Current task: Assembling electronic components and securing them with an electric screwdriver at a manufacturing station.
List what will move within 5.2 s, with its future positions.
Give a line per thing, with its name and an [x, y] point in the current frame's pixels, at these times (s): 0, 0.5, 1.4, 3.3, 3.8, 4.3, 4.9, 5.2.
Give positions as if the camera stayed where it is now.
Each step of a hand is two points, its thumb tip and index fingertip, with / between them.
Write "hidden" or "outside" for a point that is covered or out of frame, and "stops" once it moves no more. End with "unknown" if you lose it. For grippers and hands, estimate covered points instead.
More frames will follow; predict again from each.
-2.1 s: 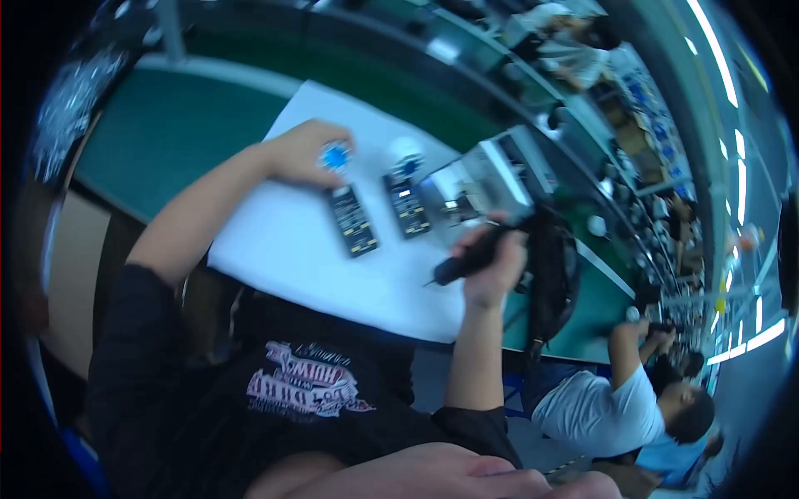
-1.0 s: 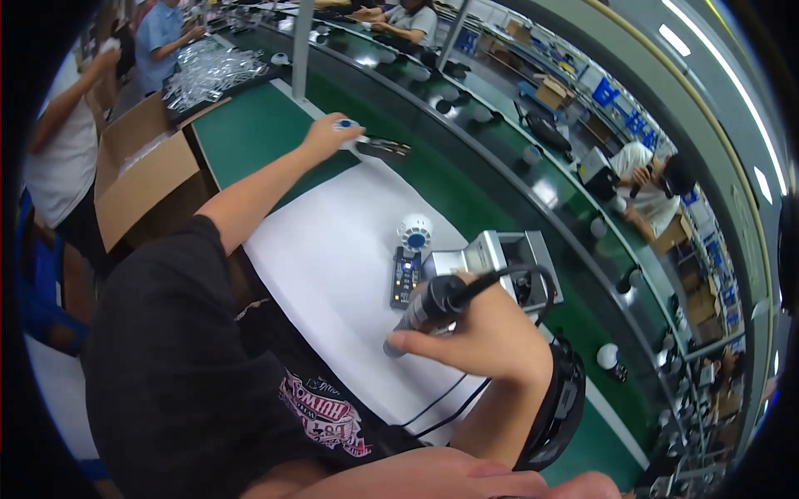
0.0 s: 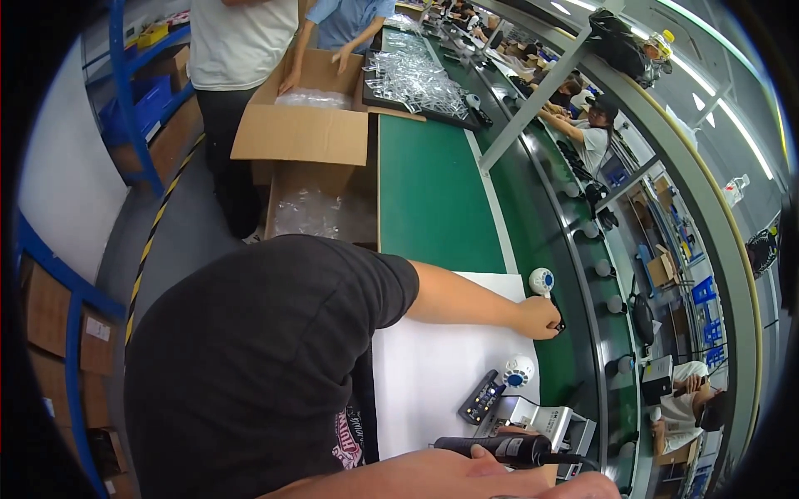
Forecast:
white ball camera with black circuit base: [547, 294] [544, 275] [544, 275] [544, 275] [544, 275] [544, 275] hidden hidden
white ball camera with black circuit base: hidden [558, 382] [560, 345] [590, 323] [588, 321] [566, 304] [557, 280] [557, 280]
white ball camera with black circuit base: hidden hidden hidden [569, 387] [569, 387] [569, 387] [563, 347] [563, 339]
left hand: [552, 333]/[544, 326] [552, 334]/[542, 329] [553, 338]/[550, 328] [558, 349]/[576, 332] [558, 346]/[576, 330] [551, 313]/[563, 297] [547, 338]/[567, 323] [547, 334]/[565, 314]
right hand: [481, 450]/[502, 438] [501, 450]/[526, 434] [466, 459]/[502, 439] [472, 451]/[504, 434] [472, 451]/[504, 436] [469, 452]/[502, 437] stops

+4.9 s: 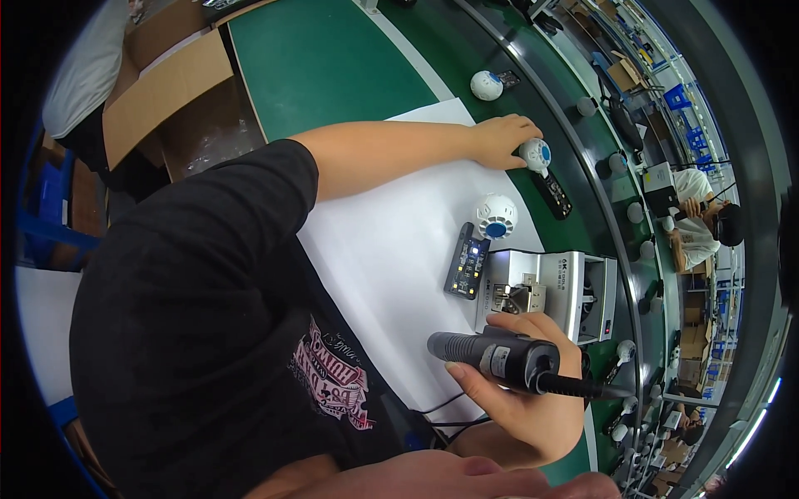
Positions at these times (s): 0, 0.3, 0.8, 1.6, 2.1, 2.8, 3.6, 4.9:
black electric screwdriver: [497, 356] [498, 356] [498, 355] [497, 357] [497, 356] [498, 356] [498, 355] [506, 341]
white ball camera with black circuit base: [544, 172] [540, 162] [526, 141] [529, 138] [525, 132] [524, 130] [510, 111] outside
left hand: [522, 162]/[540, 139] [521, 158]/[534, 129] [509, 142]/[517, 111] [514, 139]/[523, 107] [511, 130]/[519, 99] [510, 131]/[516, 99] [538, 125]/[533, 106] [325, 491]/[323, 429]
right hand: [459, 371]/[498, 327] [459, 372]/[498, 329] [461, 372]/[500, 325] [461, 372]/[501, 326] [461, 372]/[501, 326] [459, 371]/[497, 327] [462, 368]/[497, 325] [468, 354]/[500, 332]

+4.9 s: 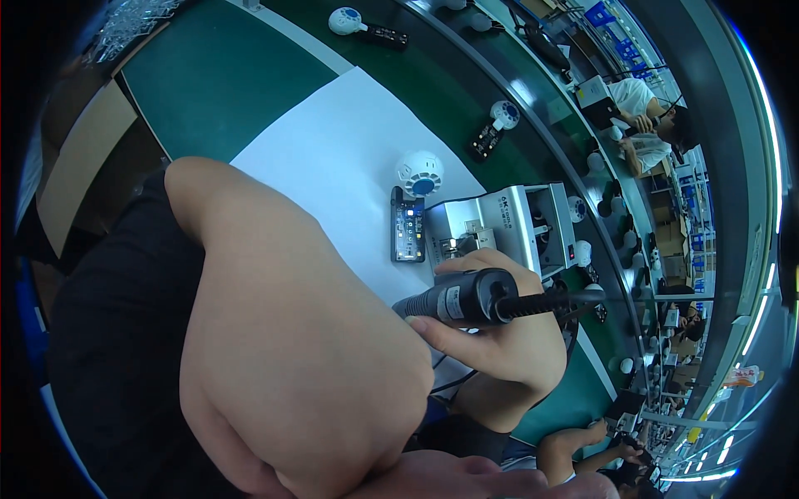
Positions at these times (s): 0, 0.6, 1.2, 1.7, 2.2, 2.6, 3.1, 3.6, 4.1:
black electric screwdriver: [459, 301] [461, 299] [458, 309] [462, 323] [466, 304] [470, 310] [444, 311] [436, 321] [456, 305]
white ball camera with black circuit base: [496, 127] [496, 127] [458, 80] [473, 96] [499, 103] [493, 101] [320, 44] [260, 52] [260, 70]
white ball camera with black circuit base: [576, 210] [576, 210] [576, 210] [576, 210] [497, 110] [488, 111] [293, 107] [221, 165] [168, 328]
left hand: outside/[289, 448] [295, 486]/[297, 435] [443, 110]/[448, 81] [458, 123]/[474, 114] [499, 156]/[484, 140] [485, 146]/[475, 127] [335, 94]/[320, 83] [330, 76]/[329, 41] [363, 151]/[373, 120]
right hand: [423, 325]/[451, 292] [423, 325]/[449, 287] [423, 336]/[445, 286] [434, 353]/[448, 291] [439, 333]/[454, 272] [472, 313]/[458, 265] [419, 342]/[442, 292] [410, 347]/[433, 308] [441, 316]/[457, 283]

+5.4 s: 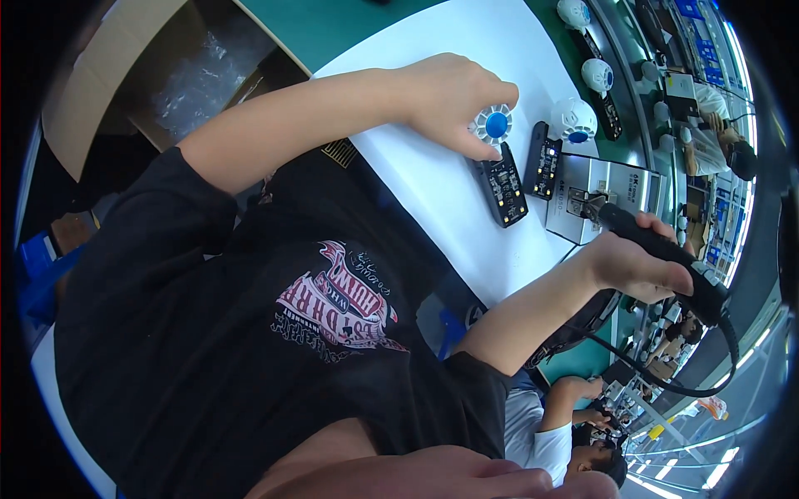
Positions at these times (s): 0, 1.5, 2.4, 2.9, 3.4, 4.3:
black electric screwdriver: [662, 256] [669, 329] [622, 272] [624, 265] [664, 257] [607, 278]
left hand: [486, 149]/[501, 108] [482, 144]/[493, 106] [484, 144]/[494, 105] [485, 145]/[495, 106] [485, 142]/[491, 102] [482, 138]/[486, 97]
right hand: [689, 305]/[691, 243] [666, 374]/[702, 319] [646, 338]/[653, 248] [644, 324]/[646, 235] [694, 310]/[693, 244] [633, 342]/[644, 249]

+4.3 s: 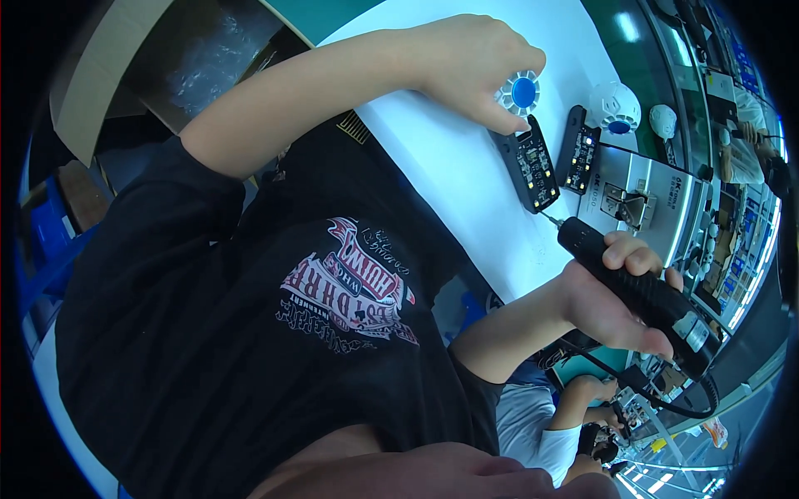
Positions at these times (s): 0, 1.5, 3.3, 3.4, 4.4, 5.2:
black electric screwdriver: [638, 292] [657, 236] [650, 223] [648, 234] [606, 335] [617, 311]
white ball camera with black circuit base: [526, 135] [527, 163] [521, 156] [517, 151] outside outside
white ball camera with black circuit base: hidden hidden hidden hidden outside [502, 49]
left hand: [509, 119]/[514, 74] [514, 146]/[528, 103] [511, 144]/[527, 100] [508, 143]/[525, 99] [624, 16]/outside [511, 69]/outside
right hand: [656, 368]/[681, 264] [686, 321]/[692, 202] [684, 308]/[676, 174] [679, 326]/[686, 207] [607, 368]/[627, 309] [618, 339]/[636, 278]

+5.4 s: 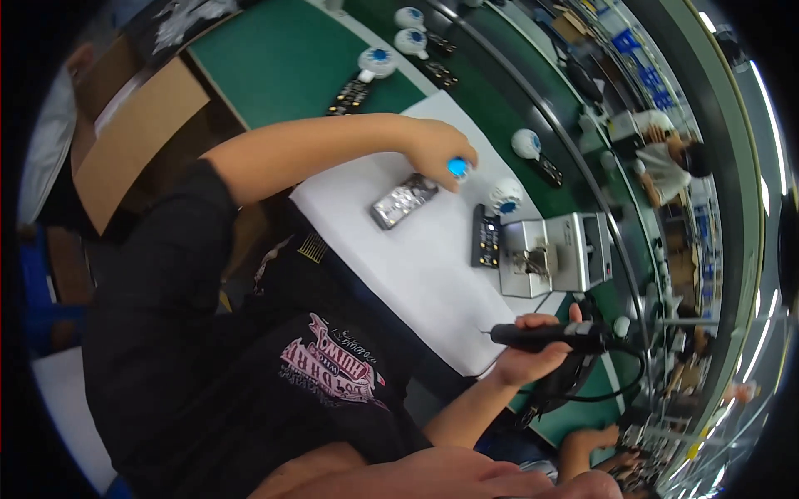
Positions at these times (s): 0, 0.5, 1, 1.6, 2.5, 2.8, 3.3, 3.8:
black electric screwdriver: [549, 337] [605, 336] [592, 295] [557, 263] [604, 298] [559, 291] [538, 253] [614, 295]
white ball camera with black circuit base: [428, 187] [447, 223] [455, 234] [458, 237] [456, 233] stops
left hand: [461, 192]/[488, 155] [456, 220]/[480, 191] [457, 230]/[476, 201] [459, 231]/[467, 202] [457, 226]/[469, 198] stops
right hand: [569, 357]/[570, 315] [630, 365]/[622, 307] [628, 334]/[618, 265] [596, 301]/[576, 230] [631, 318]/[631, 277] [603, 336]/[590, 254] [583, 286]/[557, 213] [639, 313]/[638, 269]

